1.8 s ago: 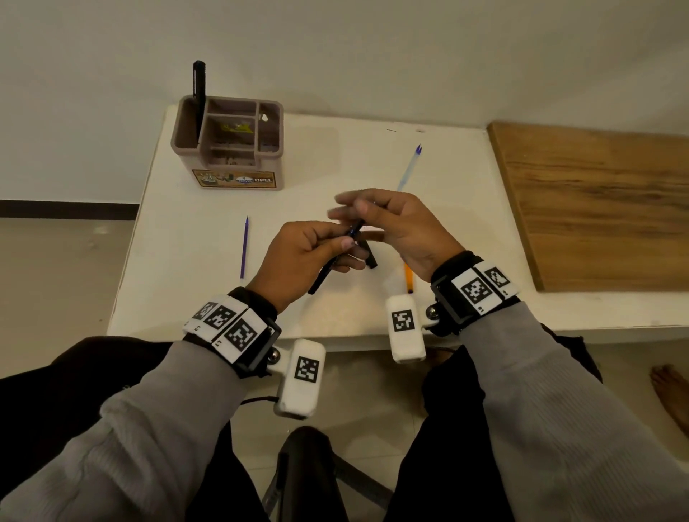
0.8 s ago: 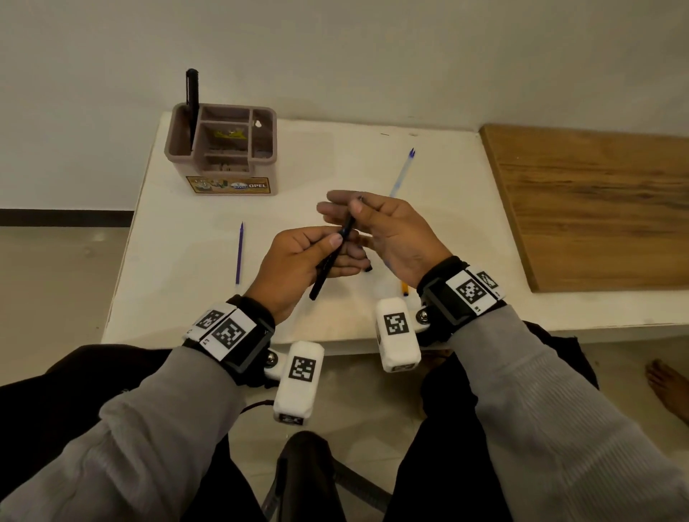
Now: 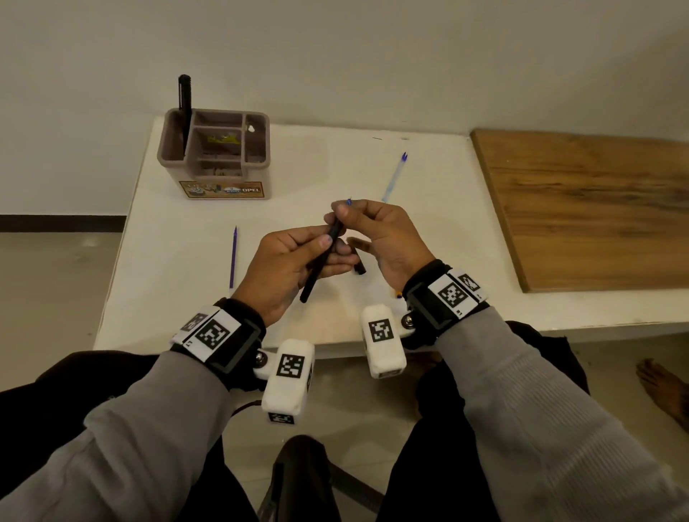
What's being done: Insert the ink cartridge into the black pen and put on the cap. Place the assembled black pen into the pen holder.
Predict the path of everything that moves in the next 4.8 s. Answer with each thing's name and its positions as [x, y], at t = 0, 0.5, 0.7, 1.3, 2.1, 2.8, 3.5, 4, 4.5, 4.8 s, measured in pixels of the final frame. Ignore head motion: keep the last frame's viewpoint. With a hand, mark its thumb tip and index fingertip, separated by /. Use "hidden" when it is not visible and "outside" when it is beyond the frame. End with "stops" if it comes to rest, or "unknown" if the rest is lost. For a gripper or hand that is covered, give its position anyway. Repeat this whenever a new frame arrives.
black pen: [325, 252] [328, 256] [323, 250] [323, 263] [323, 247] [231, 56] [185, 113] stops
black pen cap: [357, 262] [357, 262] [357, 262] [371, 199] [334, 208] [245, 1] [185, 91] stops
yellow-orange pen barrel: [397, 294] [397, 294] [397, 294] [397, 294] [397, 294] [397, 294] [397, 294] [390, 275] [324, 283] [309, 289]
yellow-orange pen cap: hidden hidden hidden hidden hidden hidden hidden [390, 230] [313, 224] [337, 224]
left hand: [325, 240]/[343, 232] [326, 242]/[341, 237] [321, 241]/[329, 228] [331, 260]/[330, 243] [326, 240]/[318, 210] [275, 222]/[280, 219] [306, 236]/[310, 241] [324, 258]/[332, 258] [324, 248]/[332, 254] [328, 253]/[332, 254]
right hand: [337, 208]/[331, 214] [339, 211]/[335, 218] [351, 200]/[348, 218] [374, 200]/[375, 191] [339, 214]/[343, 195] [240, 39]/outside [227, 87]/[221, 89] [388, 254]/[400, 258] [330, 261]/[331, 259] [340, 234]/[340, 229]

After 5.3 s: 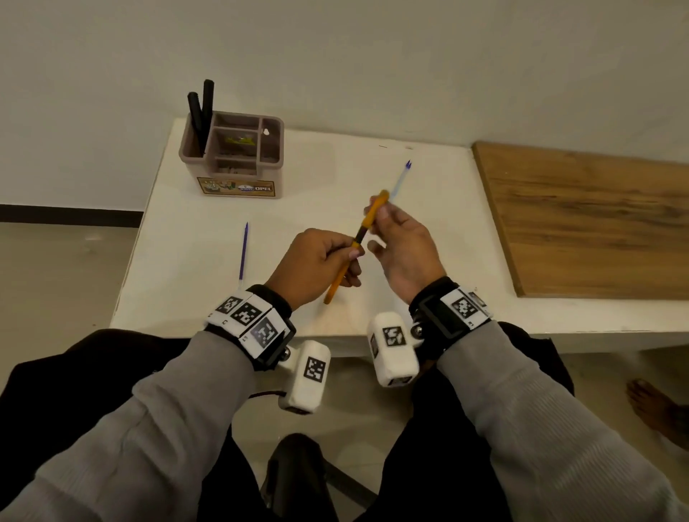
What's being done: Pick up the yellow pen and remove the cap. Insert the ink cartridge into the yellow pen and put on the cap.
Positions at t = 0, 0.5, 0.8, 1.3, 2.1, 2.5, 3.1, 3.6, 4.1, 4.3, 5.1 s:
yellow-orange pen barrel: [340, 273] [341, 280] [339, 283] [336, 287] [338, 279] [336, 277] [336, 279] [337, 283] [333, 282] [331, 282] [325, 277]
yellow-orange pen cap: [376, 208] [396, 244] [393, 258] stops
black and blue pen tip section: [362, 232] [358, 235] [356, 238] [350, 243] [354, 231] [350, 230] [353, 233] [369, 214] [407, 217] [410, 251] [396, 243]
thin grey ink cartridge: hidden hidden hidden hidden hidden hidden hidden [359, 239] [354, 225] [353, 223] [409, 194]
left hand: [351, 253]/[362, 260] [350, 259]/[356, 258] [350, 261]/[352, 260] [345, 259]/[352, 264] [345, 252]/[353, 263] [342, 252]/[354, 256] [345, 256]/[354, 260] [346, 259]/[359, 252] [339, 258]/[351, 256] [337, 256]/[350, 254] [333, 251]/[339, 245]
right hand: [382, 206]/[372, 199] [383, 248]/[400, 246] [384, 226]/[390, 232] [353, 229]/[351, 231] [350, 223]/[348, 225] [356, 218]/[362, 204] [352, 224]/[347, 219] [375, 212]/[368, 205] [405, 208]/[408, 210] [398, 240]/[410, 242] [402, 188]/[414, 199]

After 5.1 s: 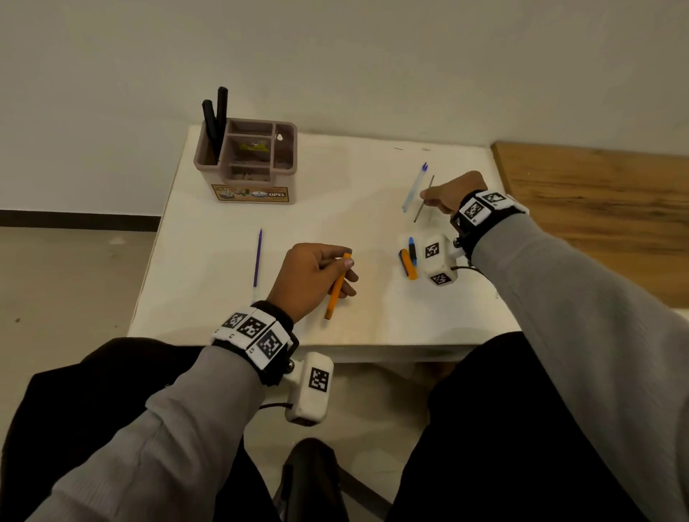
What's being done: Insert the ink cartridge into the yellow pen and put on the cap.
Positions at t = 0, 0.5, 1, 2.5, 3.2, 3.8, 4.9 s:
yellow-orange pen barrel: [337, 286] [287, 269] [223, 268] [329, 280] [331, 286] [334, 288] [328, 289]
black and blue pen tip section: [412, 251] [412, 251] [412, 251] [415, 253] [414, 257] [374, 220] [375, 231]
blue ink cartridge: [257, 259] [265, 255] [274, 252] [349, 238] [350, 239] [356, 246] [357, 253]
left hand: [346, 260]/[352, 253] [290, 235]/[298, 235] [220, 229]/[228, 227] [344, 263]/[338, 237] [346, 266]/[343, 251] [351, 268]/[351, 252] [348, 271]/[351, 255]
right hand: [417, 193]/[429, 203] [312, 235]/[322, 238] [271, 261]/[302, 242] [415, 236]/[415, 235] [406, 254]/[416, 254] [384, 213]/[378, 210] [375, 231]/[374, 223]

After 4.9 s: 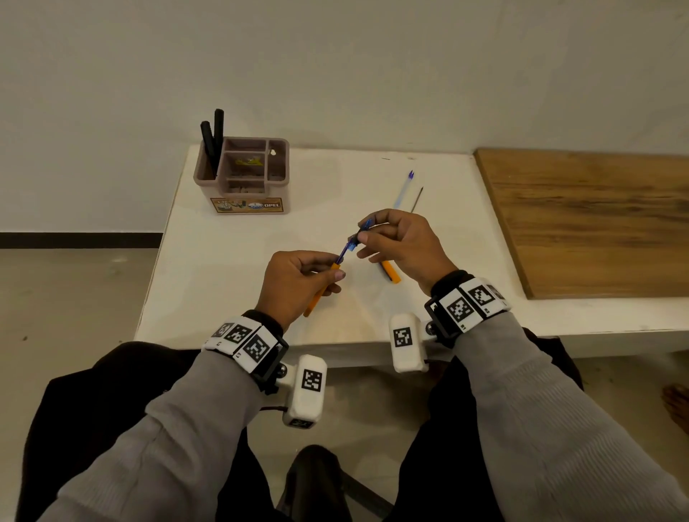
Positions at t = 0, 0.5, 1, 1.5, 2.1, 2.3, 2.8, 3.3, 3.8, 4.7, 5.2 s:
yellow-orange pen barrel: [321, 290] [321, 289] [320, 291] [322, 290] [326, 287] [326, 284] [335, 267] [338, 264] [335, 260] [330, 266] [329, 263]
yellow-orange pen cap: [390, 271] [390, 271] [390, 271] [390, 271] [390, 271] [390, 271] [390, 271] [390, 271] [390, 271] [385, 210] [349, 233]
black and blue pen tip section: [362, 232] [363, 229] [362, 229] [346, 247] [352, 246] [346, 247] [354, 242] [354, 240] [351, 233] [352, 242] hidden
left hand: [339, 272]/[341, 257] [340, 271]/[340, 258] [339, 274]/[339, 261] [340, 272]/[335, 250] [342, 268]/[345, 254] [340, 265]/[345, 257] [337, 257]/[346, 260] [337, 255]/[350, 259] [333, 251]/[347, 252] [333, 260]/[341, 247] [331, 255]/[337, 240]
right hand: [362, 234]/[360, 226] [365, 229]/[363, 223] [363, 232]/[360, 225] [340, 251]/[346, 246] [348, 238]/[351, 241] [352, 234]/[350, 237] [358, 231]/[344, 224] [352, 218]/[349, 233] [350, 223]/[342, 218] [388, 210]/[389, 205] [352, 232]/[357, 217]

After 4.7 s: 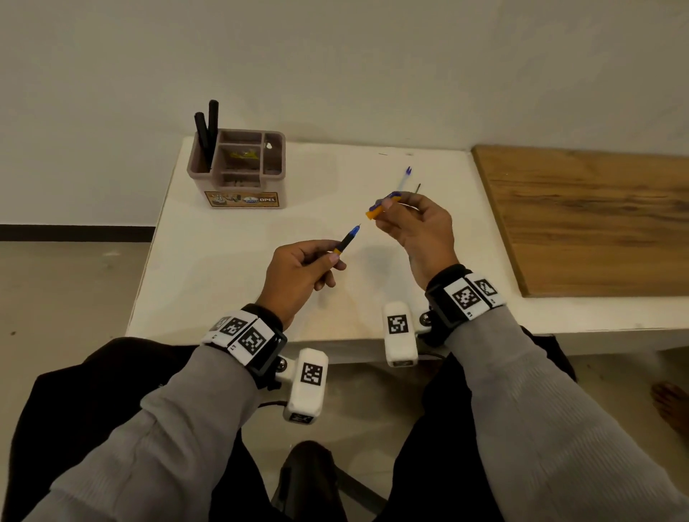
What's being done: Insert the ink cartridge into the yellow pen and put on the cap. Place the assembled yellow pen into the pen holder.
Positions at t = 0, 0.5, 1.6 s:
yellow-orange pen barrel: [326, 262] [325, 259] [208, 148]
yellow-orange pen cap: [383, 206] [347, 228] [193, 111]
left hand: [330, 256]/[338, 243] [328, 251]/[334, 236] [272, 245]/[274, 250]
right hand: [386, 205]/[387, 201] [350, 228]/[354, 213] [211, 132]/[207, 105]

